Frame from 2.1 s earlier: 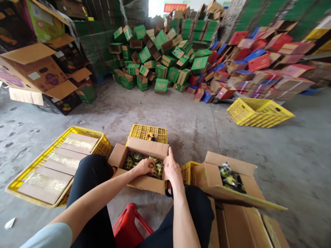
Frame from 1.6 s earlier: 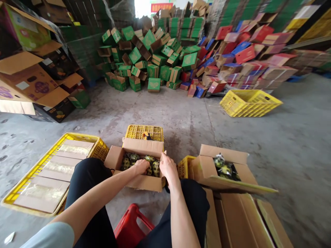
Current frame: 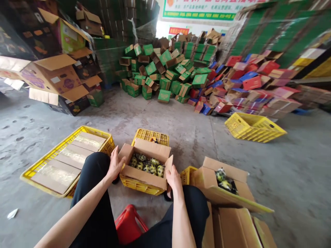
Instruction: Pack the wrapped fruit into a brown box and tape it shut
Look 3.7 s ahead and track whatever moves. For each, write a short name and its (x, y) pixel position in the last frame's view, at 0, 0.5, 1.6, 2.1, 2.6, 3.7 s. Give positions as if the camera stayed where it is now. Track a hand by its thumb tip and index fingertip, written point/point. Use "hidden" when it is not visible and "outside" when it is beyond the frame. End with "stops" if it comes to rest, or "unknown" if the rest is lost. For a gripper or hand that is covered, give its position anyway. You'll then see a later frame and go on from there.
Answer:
left hand: (125, 155)/(119, 146) (127, 161)/(126, 158) (125, 161)/(124, 149) (127, 161)/(132, 153) (131, 161)/(136, 159) (131, 166)/(140, 162)
right hand: (169, 170)/(170, 166) (168, 171)/(166, 175) (168, 171)/(176, 163) (168, 171)/(169, 165) (163, 170)/(163, 164) (161, 173)/(157, 166)

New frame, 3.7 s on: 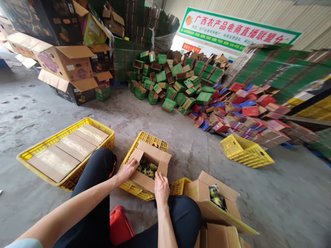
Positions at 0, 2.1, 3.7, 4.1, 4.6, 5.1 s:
left hand: (131, 167)/(140, 164) (135, 164)/(132, 173) (131, 153)/(132, 158) (132, 162)/(131, 153) (129, 160)/(132, 153) (129, 160)/(133, 152)
right hand: (158, 179)/(155, 172) (160, 182)/(157, 177) (162, 181)/(160, 187) (162, 180)/(165, 188) (162, 178)/(163, 186) (162, 178)/(163, 178)

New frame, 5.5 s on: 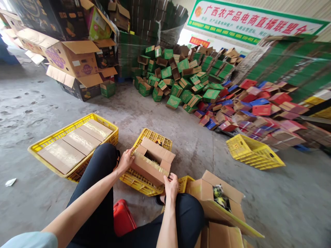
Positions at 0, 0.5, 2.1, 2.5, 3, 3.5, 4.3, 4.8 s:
right hand: (165, 176)/(169, 173) (165, 176)/(168, 171) (171, 168)/(170, 167) (170, 167)/(169, 168) (169, 168)/(168, 168) (169, 170)/(169, 168) stops

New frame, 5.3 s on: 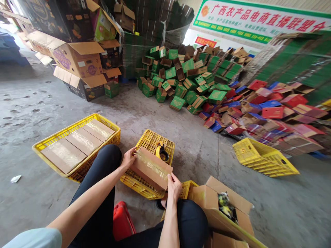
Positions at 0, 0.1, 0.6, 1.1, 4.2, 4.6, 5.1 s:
left hand: (135, 156)/(137, 147) (135, 156)/(137, 147) (135, 156)/(137, 147) (135, 156)/(136, 146) (140, 156)/(139, 157) stops
right hand: (169, 174)/(170, 173) (169, 174)/(170, 173) (171, 174)/(171, 173) (172, 174)/(171, 173) (164, 173)/(165, 177) (163, 172)/(166, 177) (143, 180)/(151, 167)

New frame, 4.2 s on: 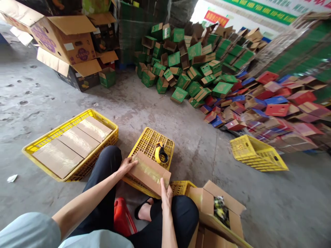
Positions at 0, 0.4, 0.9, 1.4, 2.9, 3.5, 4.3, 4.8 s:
left hand: (139, 161)/(138, 160) (139, 163)/(134, 161) (140, 163)/(136, 159) (143, 187)/(149, 168) (143, 190)/(149, 170) (143, 188)/(149, 169) (137, 162)/(136, 155) (138, 161)/(137, 157)
right hand: (164, 177)/(164, 179) (162, 176)/(164, 178) (142, 184)/(150, 172) (144, 184)/(150, 172) (166, 175)/(172, 176) (158, 173)/(168, 169) (158, 171)/(167, 167) (161, 171)/(170, 170)

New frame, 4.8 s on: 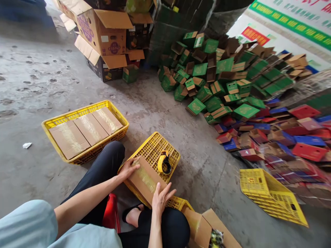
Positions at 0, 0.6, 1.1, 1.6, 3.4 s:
yellow tape dispenser: (164, 163) (165, 161) (168, 161) (153, 172) (150, 174)
right hand: (160, 183)/(170, 184) (159, 159)/(161, 163) (167, 156)/(166, 165) (157, 170)/(156, 180) (151, 171)/(152, 180)

